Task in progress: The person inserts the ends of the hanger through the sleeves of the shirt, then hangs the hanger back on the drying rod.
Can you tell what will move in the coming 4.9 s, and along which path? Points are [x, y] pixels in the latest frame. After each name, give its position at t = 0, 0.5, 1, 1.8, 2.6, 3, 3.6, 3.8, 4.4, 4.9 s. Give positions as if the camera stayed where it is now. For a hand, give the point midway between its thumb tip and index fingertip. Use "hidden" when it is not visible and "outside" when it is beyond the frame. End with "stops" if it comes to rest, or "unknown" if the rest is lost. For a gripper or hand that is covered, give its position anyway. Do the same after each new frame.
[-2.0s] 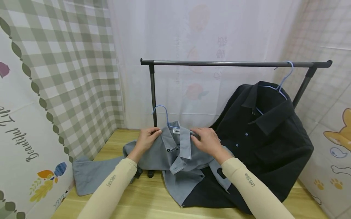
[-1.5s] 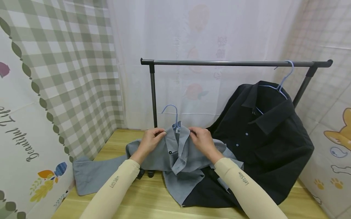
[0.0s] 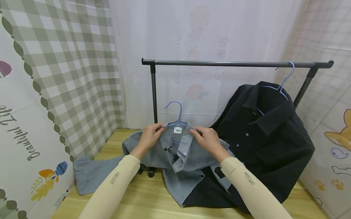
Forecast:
gray button-up shirt: [175, 159] [174, 158] [178, 158] [186, 152] [191, 144] [191, 143] [190, 142] stops
light blue hanger: [179, 120] [175, 118] [183, 120] [210, 111] [228, 105] [222, 100] [218, 97] [218, 96] [215, 93] [213, 94]
left hand: [170, 129] [165, 125] [170, 129] [162, 130] [170, 141] [179, 146] [188, 150] [186, 146] [183, 150] [176, 158]
right hand: [195, 133] [205, 136] [216, 139] [239, 136] [250, 134] [247, 129] [243, 124] [243, 122] [241, 117] [238, 118]

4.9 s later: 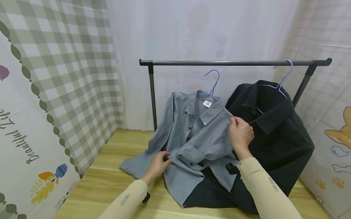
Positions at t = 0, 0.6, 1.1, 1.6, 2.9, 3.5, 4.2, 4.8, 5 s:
gray button-up shirt: [188, 141] [187, 145] [187, 148] [186, 147] [184, 148] [185, 149] [183, 150] [180, 150] [180, 151]
light blue hanger: [211, 94] [217, 103] [220, 110] [224, 112] [225, 111] [227, 119] stops
left hand: [175, 159] [168, 173] [162, 170] [140, 155] [178, 169] [189, 178] [155, 162] [137, 144] [151, 152]
right hand: [237, 118] [238, 130] [239, 137] [242, 140] [243, 139] [241, 149] stops

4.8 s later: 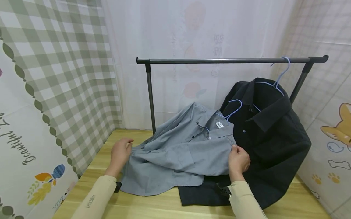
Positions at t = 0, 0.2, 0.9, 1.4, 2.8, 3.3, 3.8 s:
left hand: [135, 144] [149, 151] [187, 187] [178, 183] [129, 158] [153, 189] [150, 186]

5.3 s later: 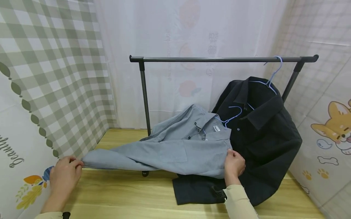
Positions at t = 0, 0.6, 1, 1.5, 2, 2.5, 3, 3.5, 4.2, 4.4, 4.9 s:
gray button-up shirt: [171, 148] [172, 150] [172, 151] [169, 154] [169, 154] [165, 154] [165, 156] [166, 155] [167, 151] stops
light blue hanger: [225, 122] [225, 121] [224, 121] [224, 121] [225, 122] [224, 122] [223, 121] [220, 119] [216, 115] stops
left hand: [82, 168] [124, 164] [125, 185] [126, 172] [118, 153] [87, 145] unknown
right hand: [235, 152] [234, 152] [235, 151] [234, 151] [235, 152] [235, 152] [234, 151] [231, 149] [227, 145] stops

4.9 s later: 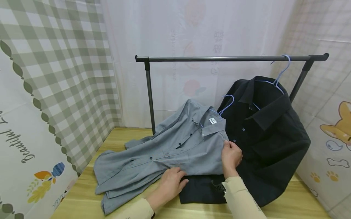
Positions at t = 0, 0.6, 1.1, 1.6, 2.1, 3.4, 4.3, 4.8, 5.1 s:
light blue hanger: [220, 113] [219, 111] [218, 111] [218, 111] [219, 113] [223, 119] stops
left hand: [190, 179] [189, 164] [184, 157] [188, 168] [190, 167] [180, 182] [177, 158] [173, 180] [172, 191]
right hand: [230, 143] [230, 141] [228, 141] [228, 141] [229, 143] [229, 150] stops

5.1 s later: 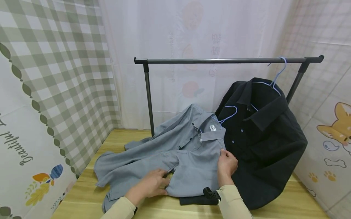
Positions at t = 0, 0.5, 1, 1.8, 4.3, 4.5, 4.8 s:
left hand: [171, 192] [170, 165] [165, 167] [153, 148] [106, 171] [113, 163] [129, 146]

